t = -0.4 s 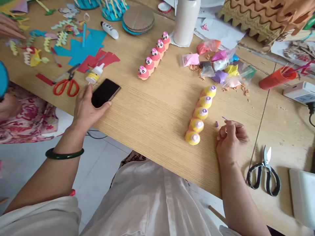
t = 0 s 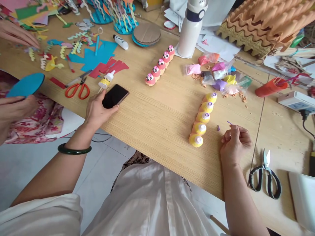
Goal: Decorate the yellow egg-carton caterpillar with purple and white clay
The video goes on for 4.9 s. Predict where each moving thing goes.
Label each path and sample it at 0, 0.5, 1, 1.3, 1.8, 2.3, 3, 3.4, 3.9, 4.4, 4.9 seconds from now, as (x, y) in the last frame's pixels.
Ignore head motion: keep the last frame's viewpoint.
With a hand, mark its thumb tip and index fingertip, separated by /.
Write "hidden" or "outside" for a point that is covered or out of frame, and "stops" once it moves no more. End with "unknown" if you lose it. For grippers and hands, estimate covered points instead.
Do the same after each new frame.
thin purple clay strip: (229, 123) (228, 123) (223, 125) (217, 126) (214, 126) (212, 126) (211, 125) (206, 126) stops
right hand: (234, 124)/(232, 130) (232, 124)/(230, 129) (229, 125)/(226, 130) (223, 126)/(219, 130) (218, 128)/(214, 130) (215, 128)/(213, 128) (212, 128)/(210, 130) (207, 130)/(206, 130) (208, 130)/(205, 129) stops

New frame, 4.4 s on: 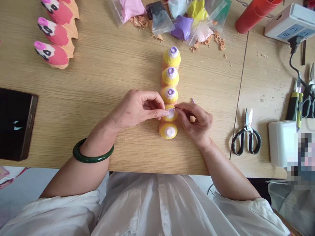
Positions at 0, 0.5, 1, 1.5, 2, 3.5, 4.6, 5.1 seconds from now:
left hand: (170, 115)/(161, 113) (174, 108)/(160, 113) (178, 113)/(163, 114) (178, 107)/(165, 113) (180, 106)/(164, 113) (178, 108)/(163, 114) (175, 117)/(163, 114) (177, 110)/(163, 113)
right hand: (176, 110)/(173, 109) (174, 111)/(172, 110) (174, 112)/(172, 111) (175, 113)/(174, 112) (176, 112)/(174, 111) (175, 115)/(177, 115) (179, 116)/(175, 116) (179, 116)/(173, 109)

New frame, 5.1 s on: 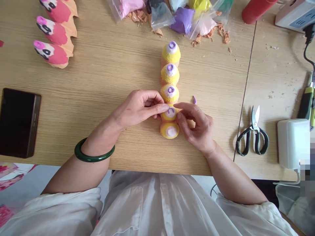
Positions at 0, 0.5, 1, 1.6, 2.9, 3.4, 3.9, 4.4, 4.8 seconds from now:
small purple clay lump: (194, 100) (194, 100) (194, 100) (194, 100) (194, 100) (194, 100) (196, 102) (191, 102) (183, 109)
left hand: (177, 108)/(162, 111) (171, 106)/(166, 106) (165, 111)/(171, 110) (167, 109)/(173, 108) (169, 111)/(169, 111) (169, 112)/(169, 109) (164, 92)/(162, 95) (183, 113)/(181, 102) (179, 110)/(177, 112)
right hand: (179, 115)/(173, 108) (179, 114)/(171, 109) (178, 115)/(171, 111) (177, 116)/(171, 111) (178, 116)/(172, 107) (180, 115)/(173, 107) (202, 102)/(194, 101) (191, 103)/(191, 102) (183, 114)/(182, 101)

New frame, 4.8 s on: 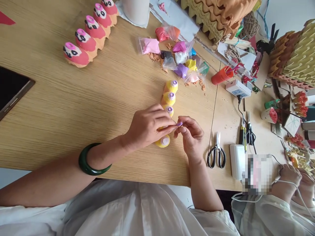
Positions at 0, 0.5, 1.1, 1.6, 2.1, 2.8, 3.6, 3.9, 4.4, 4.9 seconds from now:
small purple clay lump: (180, 124) (178, 129) (185, 132) hidden hidden hidden hidden (179, 126) hidden hidden
left hand: (177, 124)/(175, 125) (176, 128)/(171, 133) (179, 129)/(171, 133) (173, 115)/(164, 121) (171, 125)/(165, 123) stops
right hand: (180, 127)/(179, 119) (178, 127)/(180, 128) (176, 134)/(176, 129) (175, 126)/(174, 128) (169, 127)/(168, 128) (168, 126)/(167, 126) (169, 126)/(171, 128) (171, 124)/(172, 126) (175, 125)/(172, 129) (174, 128)/(169, 128)

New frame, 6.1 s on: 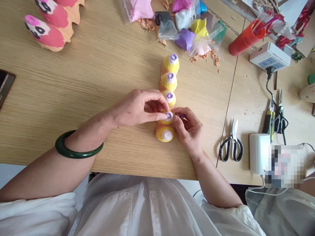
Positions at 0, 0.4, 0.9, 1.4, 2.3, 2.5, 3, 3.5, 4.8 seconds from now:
left hand: (170, 118)/(166, 114) (170, 110)/(166, 112) (171, 113)/(166, 112) (171, 124)/(167, 114) (168, 119)/(170, 112) (166, 120)/(171, 113) (169, 118)/(170, 113) (167, 122)/(170, 113) (175, 119)/(169, 112)
right hand: (172, 115)/(171, 113) (170, 116)/(170, 114) (168, 116)/(169, 114) (175, 114)/(171, 112) (173, 118)/(169, 116) (173, 119)/(169, 117) (175, 119)/(168, 117) (174, 122)/(166, 118) (179, 116)/(174, 114)

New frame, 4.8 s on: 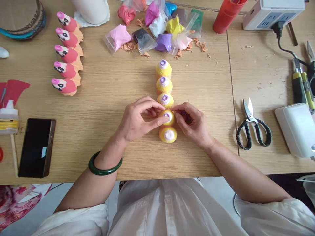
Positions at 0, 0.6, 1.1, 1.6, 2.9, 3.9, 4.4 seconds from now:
thin purple clay strip: (166, 116) (168, 117) (168, 116) (168, 117) (165, 109) hidden hidden
yellow egg-carton caterpillar: (165, 101) (166, 101) (167, 103) (166, 104) (163, 97) (160, 91) (160, 91)
left hand: (171, 118)/(165, 113) (171, 117)/(168, 113) (160, 121)/(166, 110) (155, 123)/(168, 112) (173, 131)/(166, 103) (182, 110)/(184, 111) (173, 108)/(173, 112)
right hand: (176, 114)/(171, 113) (179, 113)/(173, 112) (175, 116)/(171, 114) (175, 116)/(170, 116) (179, 102)/(183, 104) (186, 110)/(179, 101) (181, 116)/(178, 114)

